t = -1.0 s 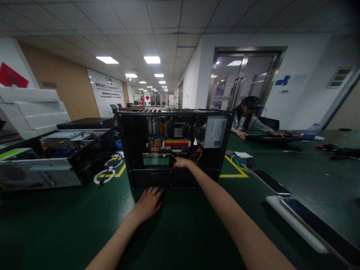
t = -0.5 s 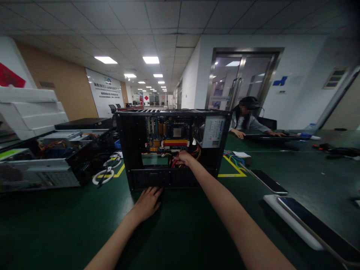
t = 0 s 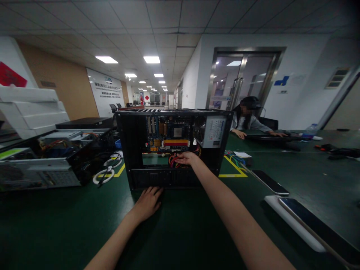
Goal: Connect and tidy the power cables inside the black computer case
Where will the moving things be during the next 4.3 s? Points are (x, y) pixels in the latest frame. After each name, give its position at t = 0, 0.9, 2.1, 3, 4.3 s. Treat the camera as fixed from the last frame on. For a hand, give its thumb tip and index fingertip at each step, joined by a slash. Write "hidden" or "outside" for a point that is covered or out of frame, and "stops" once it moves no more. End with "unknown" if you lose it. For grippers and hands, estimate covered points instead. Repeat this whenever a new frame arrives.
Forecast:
right hand: (178, 157)/(177, 154) (178, 155)/(177, 154) (178, 155)/(177, 153) (178, 156)/(178, 156) (177, 173)/(177, 175)

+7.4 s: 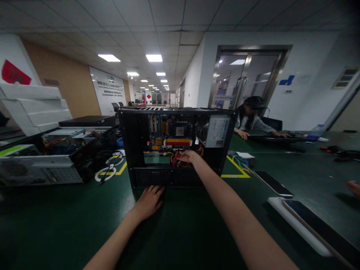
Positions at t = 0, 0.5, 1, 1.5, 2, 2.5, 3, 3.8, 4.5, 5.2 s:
right hand: (180, 153)/(180, 152) (180, 154)/(179, 152) (178, 154)/(178, 154) (180, 154)/(179, 156) (174, 168)/(173, 168) (177, 172)/(175, 173) (179, 173)/(177, 174) (176, 171)/(176, 171) (175, 158)/(175, 156) (180, 156)/(178, 155)

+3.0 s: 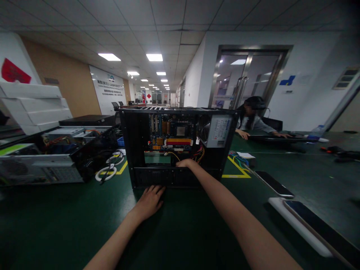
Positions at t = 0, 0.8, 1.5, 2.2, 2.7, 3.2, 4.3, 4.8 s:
right hand: (179, 173)/(177, 174) (177, 171)/(177, 171) (175, 158)/(175, 156) (180, 156)/(179, 154) (181, 156)/(180, 153) (181, 155)/(180, 152) (179, 152)/(179, 153) (182, 153)/(181, 153)

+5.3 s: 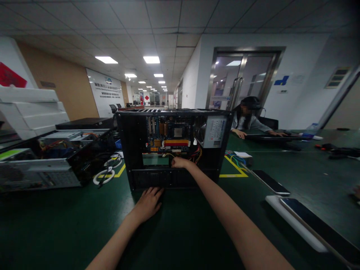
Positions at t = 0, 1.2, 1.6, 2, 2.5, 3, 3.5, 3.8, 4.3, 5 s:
right hand: (173, 168)/(172, 168) (177, 173)/(176, 174) (175, 171)/(175, 170) (173, 164)/(173, 164) (178, 156)/(178, 155) stops

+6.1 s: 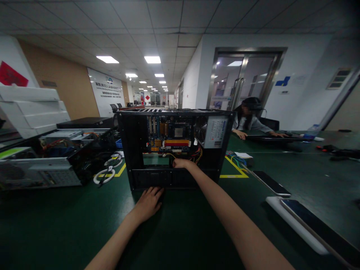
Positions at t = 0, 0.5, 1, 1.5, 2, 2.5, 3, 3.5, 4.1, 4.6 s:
right hand: (175, 171)/(173, 170) (177, 174)/(177, 175) (179, 174)/(177, 174) (176, 172)/(175, 171) (173, 162)/(173, 161) (180, 159)/(178, 156) (180, 159)/(178, 156) (180, 157)/(179, 154) stops

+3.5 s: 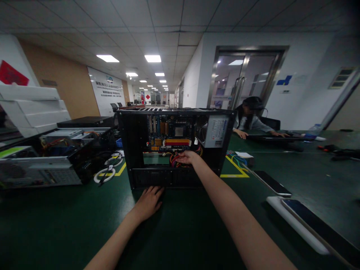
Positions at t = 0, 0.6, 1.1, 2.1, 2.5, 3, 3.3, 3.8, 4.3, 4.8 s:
right hand: (180, 156)/(179, 154) (180, 155)/(178, 154) (179, 154)/(178, 154) (175, 169)/(173, 169) (176, 172)/(174, 172) (179, 173)/(177, 173) (177, 172)/(176, 170) (173, 164)/(174, 163) (180, 156)/(179, 155) (180, 155)/(180, 154)

